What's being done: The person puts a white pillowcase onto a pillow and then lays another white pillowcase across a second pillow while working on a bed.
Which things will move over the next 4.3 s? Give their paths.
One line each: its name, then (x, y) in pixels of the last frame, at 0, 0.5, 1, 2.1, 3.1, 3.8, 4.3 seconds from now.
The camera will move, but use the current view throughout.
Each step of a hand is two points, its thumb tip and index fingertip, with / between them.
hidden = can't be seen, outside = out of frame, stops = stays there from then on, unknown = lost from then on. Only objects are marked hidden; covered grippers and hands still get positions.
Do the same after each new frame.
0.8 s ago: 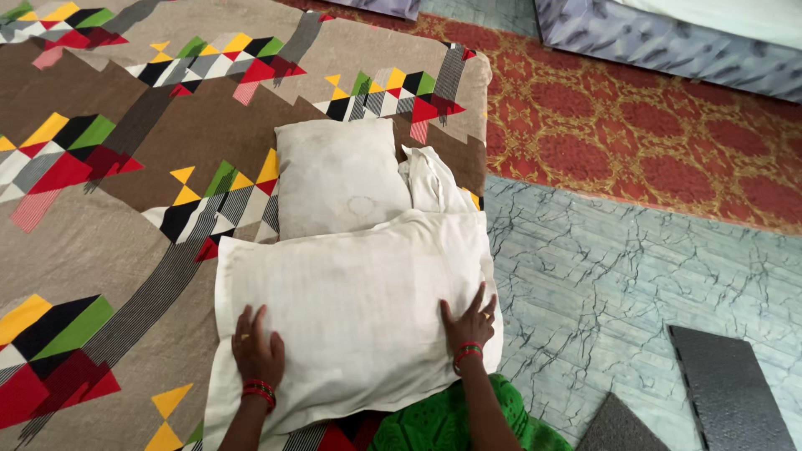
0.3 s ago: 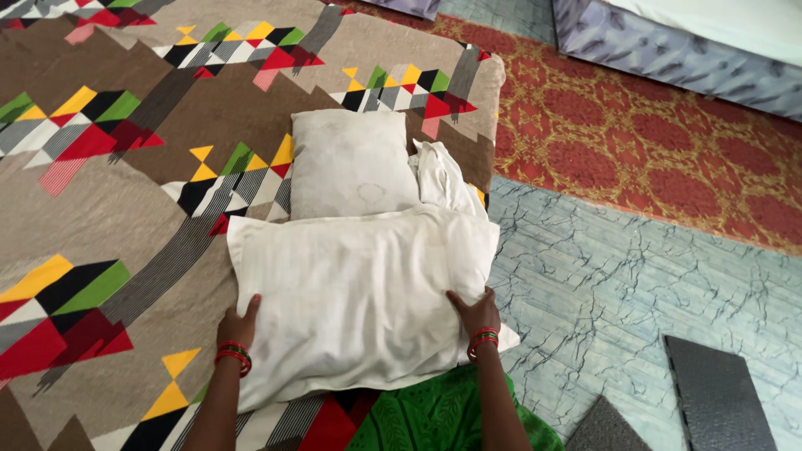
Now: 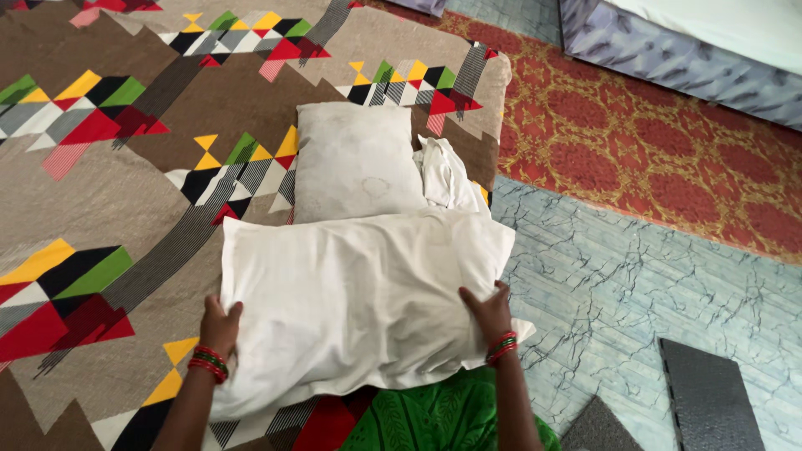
pillow in white pillowcase: (361, 307) (339, 308) (349, 232) (352, 237) (344, 267) (88, 310) (101, 292)
left hand: (242, 301)/(221, 297) (166, 280)/(174, 274) (300, 238)/(283, 214) (238, 266)/(195, 260) (246, 348)/(235, 339) (99, 371)/(91, 372) (201, 372)/(183, 377)
right hand: (462, 291)/(497, 283) (490, 286)/(485, 275) (421, 247)/(428, 231) (434, 306)/(433, 316) (430, 286)/(450, 268) (208, 282)/(212, 243) (381, 293)/(389, 274)

